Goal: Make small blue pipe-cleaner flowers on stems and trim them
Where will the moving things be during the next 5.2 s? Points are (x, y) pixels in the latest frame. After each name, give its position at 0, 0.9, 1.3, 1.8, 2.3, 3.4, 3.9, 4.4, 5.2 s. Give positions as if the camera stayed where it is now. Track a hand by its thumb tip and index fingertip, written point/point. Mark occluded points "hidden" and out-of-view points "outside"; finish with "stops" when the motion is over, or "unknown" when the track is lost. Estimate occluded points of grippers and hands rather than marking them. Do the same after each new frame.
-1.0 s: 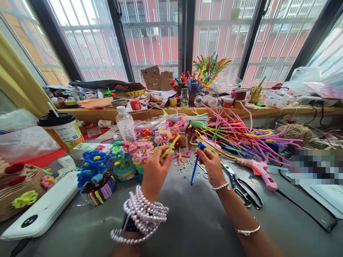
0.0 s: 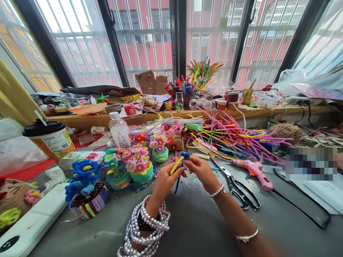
blue pipe-cleaner flower on stem: (181, 168) (176, 169) (177, 164) (168, 160) (178, 169) (177, 169) (189, 160) (184, 160) (180, 156)
short yellow pipe cleaner: (177, 165) (172, 156) (175, 174) (183, 180) stops
small silver scissors: hidden (199, 177) (201, 166) (194, 161) (201, 161) (188, 173) (197, 165) (195, 167) (191, 165)
left hand: (185, 168)/(187, 172) (179, 159)/(180, 158) (174, 156)/(180, 157) (170, 156)/(172, 153) (184, 164)/(188, 164) (177, 159)/(179, 158) unknown
right hand: (185, 161)/(181, 163) (208, 179)/(208, 178) (203, 172)/(203, 174) (191, 167)/(191, 171) (204, 156)/(194, 167) (180, 180)/(182, 187) (187, 169)/(190, 178) (185, 171)/(186, 177) (182, 169)/(183, 175)

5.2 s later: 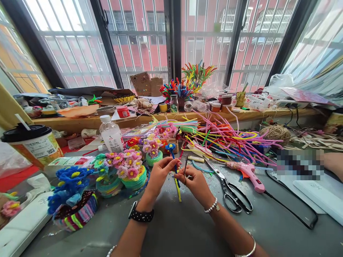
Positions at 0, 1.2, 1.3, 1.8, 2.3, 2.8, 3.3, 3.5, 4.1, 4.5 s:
blue pipe-cleaner flower on stem: (174, 161) (177, 157) (181, 155) (174, 153) (180, 155) (173, 153) (175, 155) (174, 155) (175, 158) (176, 158)
small silver scissors: (185, 169) (187, 171) (189, 170) (190, 170) (192, 169) (182, 178) (181, 188) stops
right hand: (176, 174)/(178, 180) (177, 176)/(177, 182) (180, 174)/(179, 181) (182, 172)/(181, 181) (181, 174)/(183, 179) (180, 184)/(178, 196) (179, 198)/(181, 205) (175, 199)/(182, 205) (176, 200)/(181, 202) (174, 198)/(184, 203)

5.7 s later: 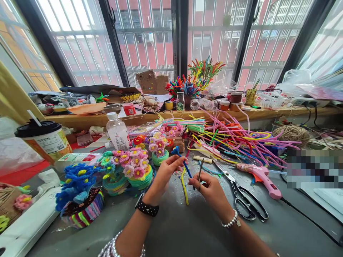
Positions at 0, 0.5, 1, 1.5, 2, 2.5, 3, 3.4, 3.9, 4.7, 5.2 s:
blue pipe-cleaner flower on stem: (185, 163) (179, 167) (180, 167) (178, 163) (175, 166) (180, 172) stops
small silver scissors: (200, 174) (188, 188) (187, 195) (189, 185) (195, 179) (187, 197) (187, 194) (188, 195) (186, 199) (187, 197) (186, 195)
left hand: (185, 160)/(186, 162) (179, 155)/(180, 156) (180, 155)/(181, 155) (176, 154)/(177, 154) (175, 155)/(176, 154) (180, 159)/(182, 162) (178, 158)/(178, 158) (178, 158)/(180, 158) (177, 157)/(179, 156) (181, 159)/(183, 162) (181, 159)/(182, 160)
right hand: (189, 180)/(189, 187) (186, 197)/(183, 200) (182, 208)/(184, 209) (181, 195)/(190, 204) (202, 185)/(185, 196) (188, 209)/(185, 218) (187, 204)/(191, 218) (190, 203)/(187, 217) (185, 210)/(184, 218) (189, 203)/(184, 219) (186, 202)/(187, 221)

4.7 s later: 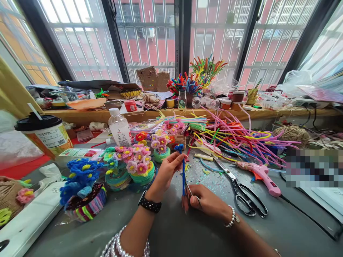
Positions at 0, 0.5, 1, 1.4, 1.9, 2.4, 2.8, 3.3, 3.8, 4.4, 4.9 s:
small silver scissors: (190, 192) (189, 190) (192, 190) (190, 190) (190, 187) (189, 188) (191, 182) (190, 192) (190, 190) (191, 188) (189, 185)
left hand: (184, 155)/(185, 158) (183, 155)/(185, 157) (182, 154)/(184, 155) (184, 156)/(186, 157) (180, 153)/(182, 154) (179, 153)/(181, 154) (176, 153)/(179, 154) (182, 156)/(185, 157) stops
right hand: (193, 198)/(187, 213) (190, 197)/(189, 215) (196, 197)/(189, 214) (192, 200)/(188, 211) (188, 195)/(194, 209) (187, 199)/(196, 208) (195, 195)/(190, 205) (191, 203)/(190, 208) (187, 201)/(192, 207) (193, 196)/(190, 204) (186, 191)/(195, 205)

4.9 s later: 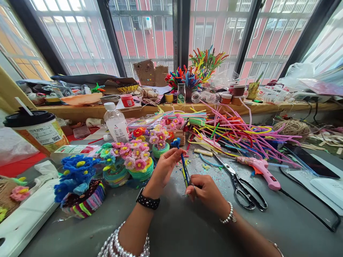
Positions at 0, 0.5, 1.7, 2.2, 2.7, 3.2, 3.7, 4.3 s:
blue pipe-cleaner flower on stem: (183, 161) (186, 164) (199, 174) stops
small silver scissors: (188, 181) (203, 173) (197, 177) stops
left hand: (182, 151)/(185, 152) (189, 156)/(189, 160) (183, 161)/(184, 166) (185, 162)/(185, 167) (177, 167)/(178, 166) (167, 171)/(172, 171) (168, 192)/(172, 185) (168, 156)/(170, 160)
right hand: (185, 186)/(194, 200) (199, 182)/(210, 191) (166, 206)/(170, 199) outside/(127, 249) (146, 197)/(149, 195) (166, 170)/(167, 171) (168, 173)/(169, 172) (118, 244)/(128, 203)

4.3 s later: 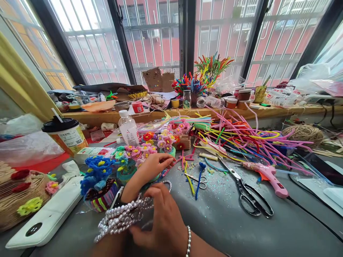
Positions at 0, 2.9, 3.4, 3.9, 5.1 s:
right hand: (131, 235)/(139, 200) (163, 182)/(165, 173) (150, 197)/(156, 175) (154, 194)/(152, 179) unknown

